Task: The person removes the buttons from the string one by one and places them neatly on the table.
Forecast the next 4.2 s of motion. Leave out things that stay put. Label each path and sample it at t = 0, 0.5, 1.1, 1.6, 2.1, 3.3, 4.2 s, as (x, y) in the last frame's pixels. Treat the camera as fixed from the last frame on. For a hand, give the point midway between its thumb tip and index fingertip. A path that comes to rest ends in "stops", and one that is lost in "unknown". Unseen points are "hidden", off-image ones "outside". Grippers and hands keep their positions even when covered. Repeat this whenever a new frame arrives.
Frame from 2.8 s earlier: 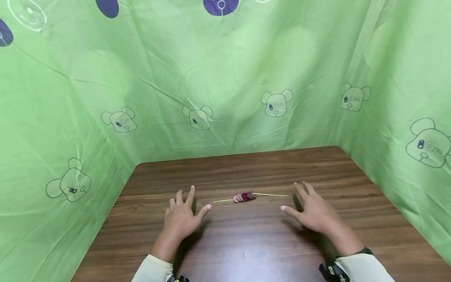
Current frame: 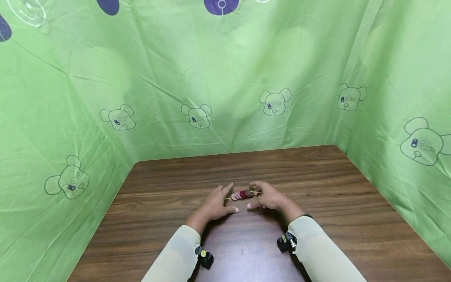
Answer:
left hand: (235, 197) (229, 195) (227, 197) (227, 202) (227, 203) (233, 203) (243, 195)

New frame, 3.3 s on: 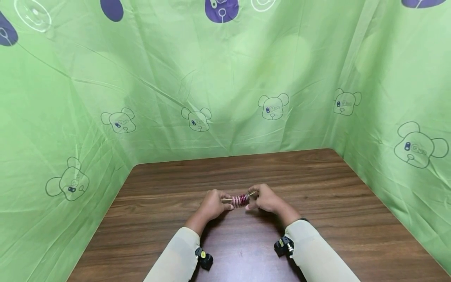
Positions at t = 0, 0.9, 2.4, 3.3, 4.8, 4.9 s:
left hand: (232, 205) (242, 197) (239, 194) (237, 196) (240, 202) (240, 202)

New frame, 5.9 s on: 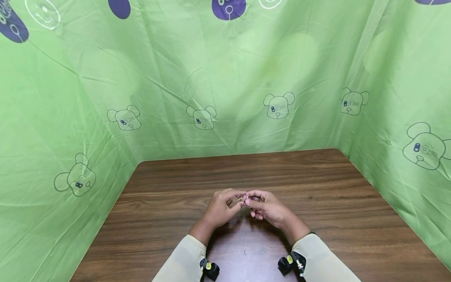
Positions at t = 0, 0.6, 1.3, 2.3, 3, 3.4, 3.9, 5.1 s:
yellow string with buttons: (252, 200) (252, 199) (252, 200) (256, 197) (266, 196) (270, 196) stops
pink button: (243, 199) (240, 199) (240, 199) (237, 197) (231, 196) (226, 193) (219, 189) (217, 186)
left hand: (243, 200) (239, 202) (240, 202) (237, 201) (231, 198) (226, 196) (219, 190) (216, 187)
right hand: (243, 202) (243, 202) (244, 202) (249, 200) (257, 198) (262, 198) stops

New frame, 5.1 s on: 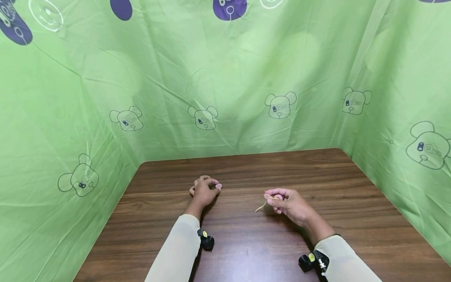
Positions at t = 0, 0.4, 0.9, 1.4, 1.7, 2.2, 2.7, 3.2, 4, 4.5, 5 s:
left hand: (218, 187) (218, 188) (218, 188) (217, 188) (217, 188) (230, 187) (248, 196) (255, 201) (260, 205) (259, 206) (256, 204)

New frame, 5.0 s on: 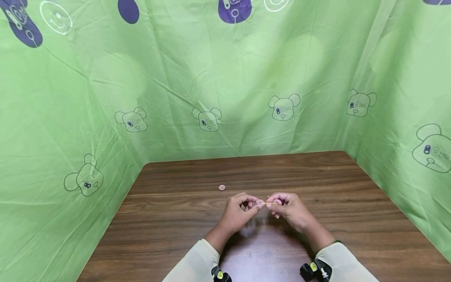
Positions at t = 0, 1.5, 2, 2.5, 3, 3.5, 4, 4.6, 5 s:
yellow string with buttons: (275, 203) (283, 198) (284, 198) (283, 199) stops
pink button: (260, 203) (241, 191) (238, 186) stops
left hand: (260, 206) (239, 194) (236, 189) stops
right hand: (266, 207) (278, 200) (279, 200) (278, 201) stops

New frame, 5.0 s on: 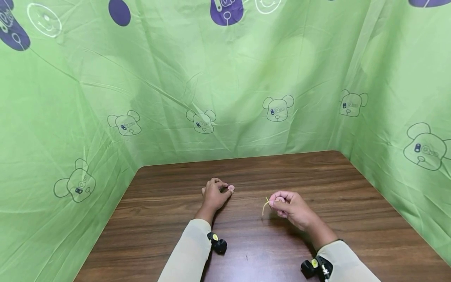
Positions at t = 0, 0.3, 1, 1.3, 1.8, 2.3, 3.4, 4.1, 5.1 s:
pink button: hidden hidden hidden hidden hidden (270, 200) (268, 200) (267, 204) (262, 206)
left hand: (230, 190) (229, 190) (224, 186) (224, 187) (233, 186) (245, 190) (264, 204) (266, 208) (263, 208)

